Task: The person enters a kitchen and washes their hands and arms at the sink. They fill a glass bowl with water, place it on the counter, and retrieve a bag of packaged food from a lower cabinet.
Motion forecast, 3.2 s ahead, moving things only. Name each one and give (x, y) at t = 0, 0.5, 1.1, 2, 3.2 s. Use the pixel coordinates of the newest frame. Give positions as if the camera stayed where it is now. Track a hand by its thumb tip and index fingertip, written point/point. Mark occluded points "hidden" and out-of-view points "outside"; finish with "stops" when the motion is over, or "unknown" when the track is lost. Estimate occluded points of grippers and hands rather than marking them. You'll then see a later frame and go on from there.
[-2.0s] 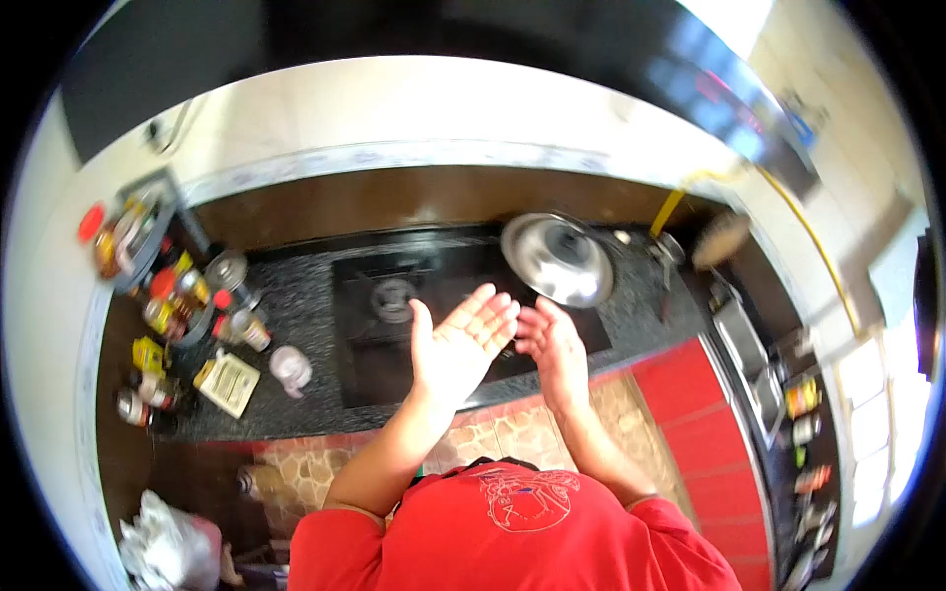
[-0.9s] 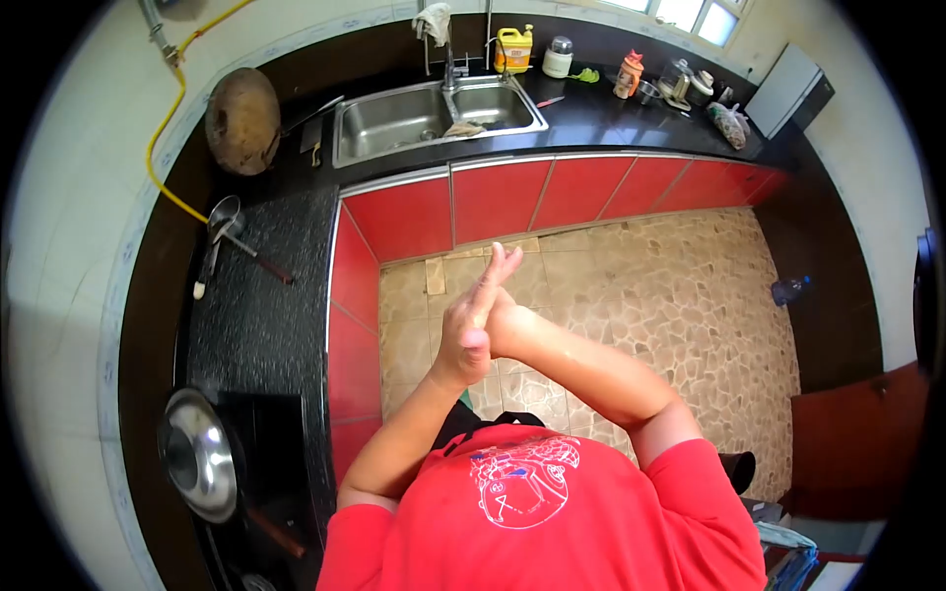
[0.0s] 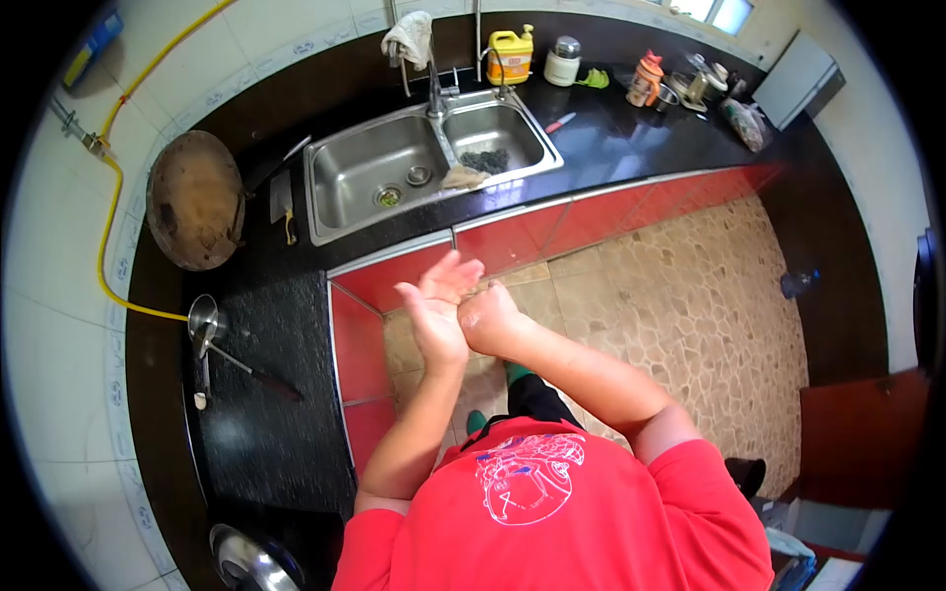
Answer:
left hand: (392, 290)/(455, 254) (443, 135)/(483, 116) (443, 55)/(467, 54) outside outside
right hand: (467, 331)/(468, 325) (507, 182)/(501, 178) (505, 86)/(504, 82) (462, 52)/(464, 50) (471, 45)/(486, 41)

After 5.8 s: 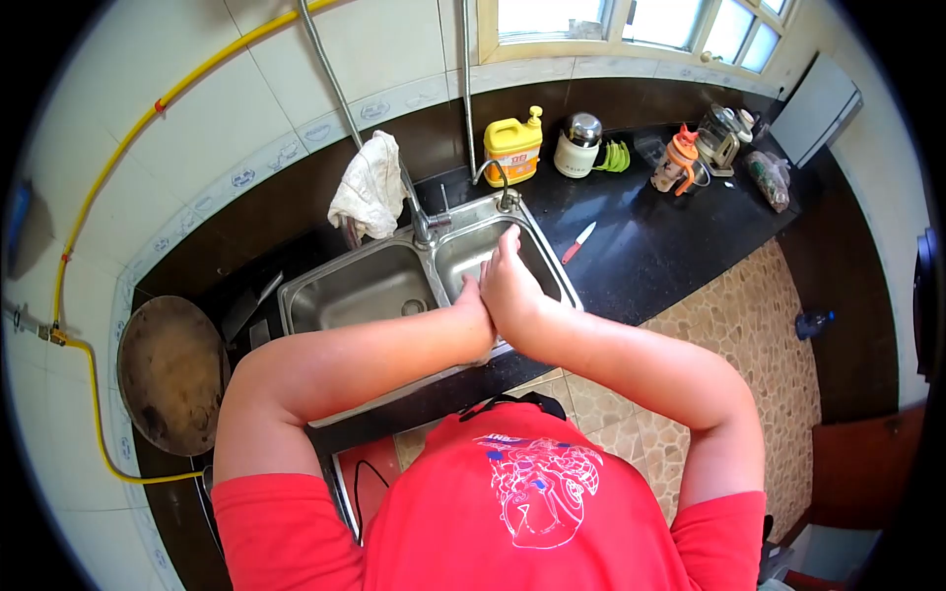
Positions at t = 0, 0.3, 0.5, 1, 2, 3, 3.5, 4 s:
left hand: (488, 299)/(517, 284) (507, 328)/(513, 304) (505, 354)/(520, 320) (537, 367)/(562, 337) (439, 163)/(551, 118) (424, 213)/(501, 131) (551, 292)/(561, 253) (547, 374)/(557, 367)
right hand: (504, 301)/(497, 269) (498, 277)/(497, 248) (529, 259)/(528, 223) (605, 341)/(594, 276) (609, 309)/(614, 250) (526, 275)/(529, 236) (661, 219)/(652, 220) (473, 352)/(471, 342)

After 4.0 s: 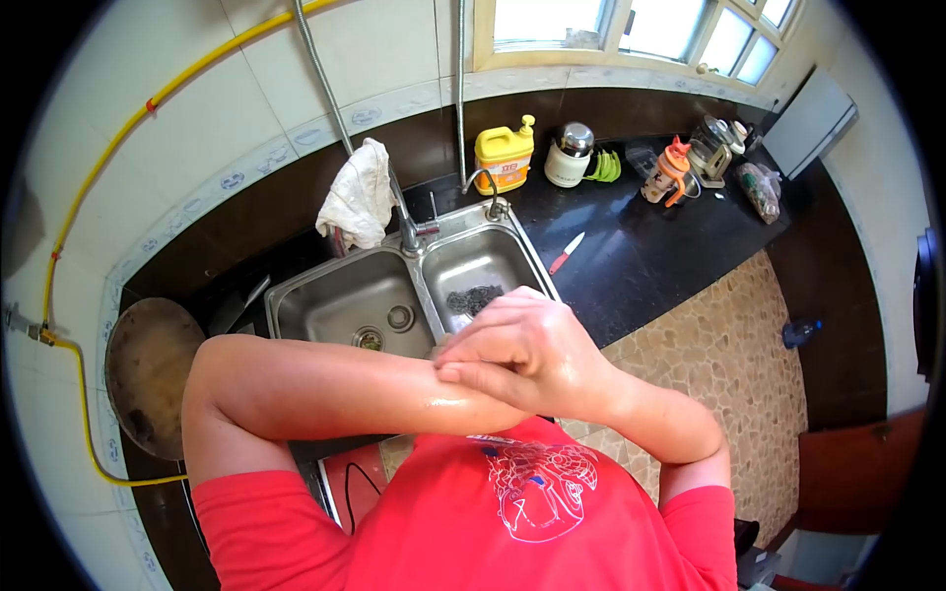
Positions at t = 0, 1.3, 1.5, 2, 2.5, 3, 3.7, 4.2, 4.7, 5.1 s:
left hand: (533, 391)/(543, 383) (501, 380)/(517, 377) (500, 383)/(516, 380) (516, 330)/(534, 310) (523, 342)/(550, 313) (521, 353)/(545, 315) (524, 351)/(546, 313) (516, 332)/(549, 297) (500, 350)/(516, 336) (483, 368)/(473, 377)
right hand: (460, 376)/(458, 366) (420, 406)/(389, 375) (448, 393)/(423, 361) (574, 307)/(571, 272) (531, 382)/(529, 332) (490, 377)/(479, 324) (488, 377)/(479, 328) (497, 383)/(483, 343) (492, 298)/(471, 290) (450, 348)/(431, 303)

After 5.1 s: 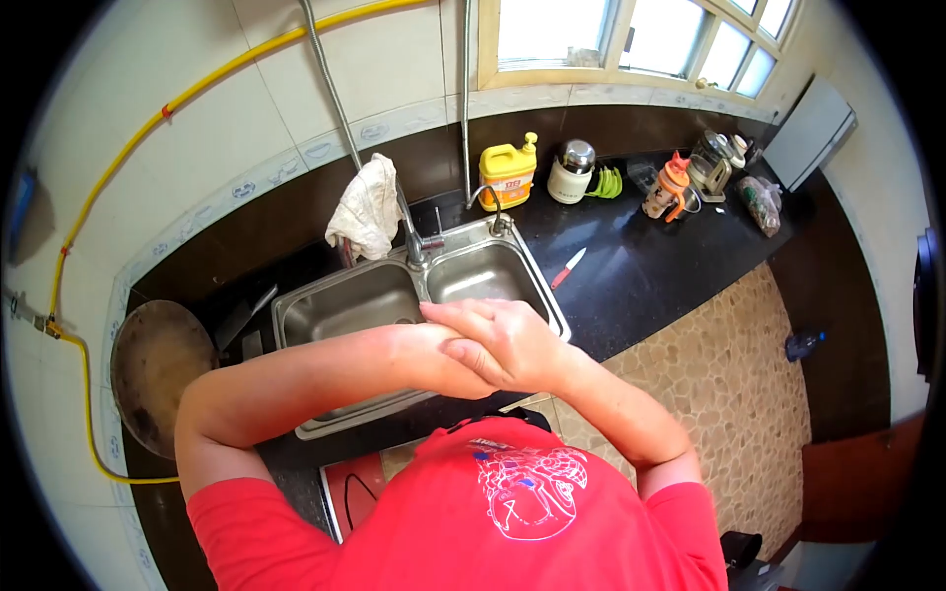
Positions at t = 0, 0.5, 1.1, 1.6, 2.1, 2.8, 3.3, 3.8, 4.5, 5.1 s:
left hand: (482, 374)/(474, 383) (487, 389)/(504, 376) (457, 371)/(466, 358) (430, 153)/(581, 132) (410, 202)/(520, 171) (443, 163)/(564, 166) (430, 217)/(527, 221) (314, 410)/(322, 410) (316, 404)/(339, 418) (335, 465)/(343, 463)
right hand: (450, 350)/(434, 308) (481, 395)/(453, 344) (521, 321)/(510, 270) (418, 283)/(420, 229) (404, 295)/(414, 229) (431, 296)/(439, 239) (457, 302)/(465, 271) (543, 377)/(548, 380) (450, 350)/(455, 351) (424, 273)/(425, 270)

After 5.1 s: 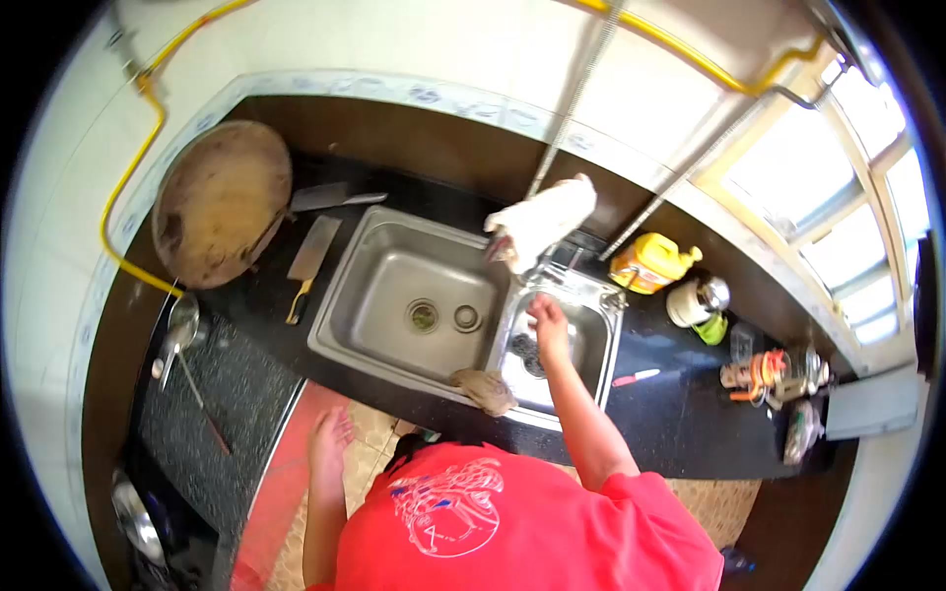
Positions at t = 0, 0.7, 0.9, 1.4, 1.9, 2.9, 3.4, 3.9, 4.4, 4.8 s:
beige dishcloth: (485, 390) (485, 390) (476, 386) (475, 381) (497, 394) (502, 403) (502, 406) (487, 378) stops
left hand: (333, 409)/(340, 409) (420, 344)/(425, 346) (399, 360)/(406, 365) (407, 358)/(412, 367) (471, 415)/(489, 403) (482, 399)/(482, 397) (484, 396)/(481, 389) (465, 262)/(485, 277) (463, 254)/(480, 274) (476, 271)/(484, 282)
right hand: (535, 302)/(535, 298) (545, 313)/(547, 307) (486, 392)/(492, 371) (496, 398)/(495, 394) (487, 416)/(490, 411) (501, 417)/(502, 412) (501, 423)/(506, 419) (597, 271)/(581, 275) (589, 241)/(575, 251) (499, 285)/(480, 285)

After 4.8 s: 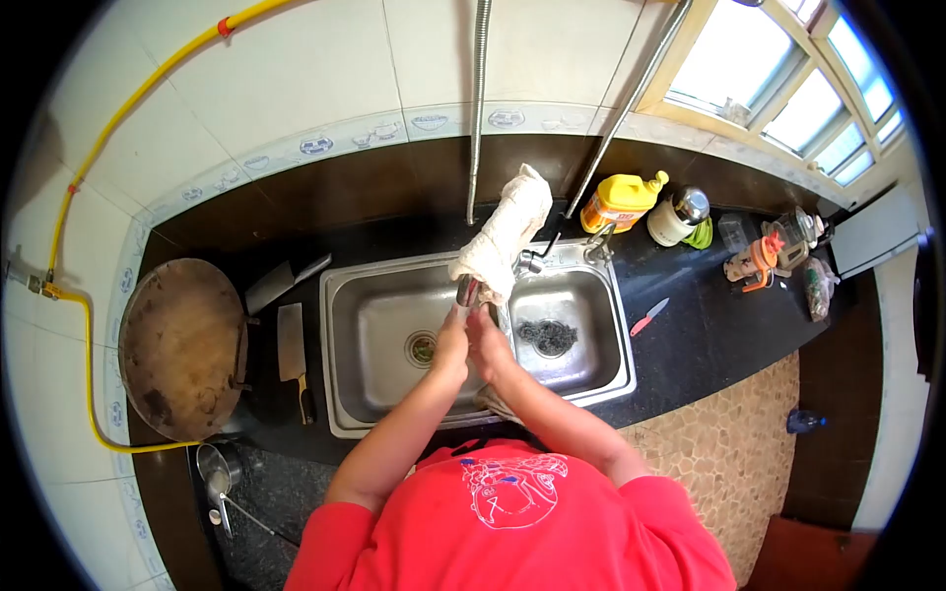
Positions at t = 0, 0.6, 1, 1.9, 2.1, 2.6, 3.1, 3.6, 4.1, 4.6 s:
left hand: (455, 305)/(468, 308) (409, 285)/(433, 290) (438, 292)/(466, 304) (406, 304)/(426, 297) (468, 323)/(471, 323) (391, 293)/(420, 291) (400, 297)/(415, 295) (471, 324)/(483, 325) (464, 323)/(475, 331) (457, 319)/(468, 330)
right hand: (485, 306)/(465, 312) (446, 305)/(435, 305) (462, 306)/(454, 311) (493, 330)/(492, 329) (482, 321)/(466, 330) (501, 307)/(496, 304) (493, 321)/(492, 316) (489, 303)/(477, 307) (461, 315)/(449, 312) (456, 321)/(442, 329)

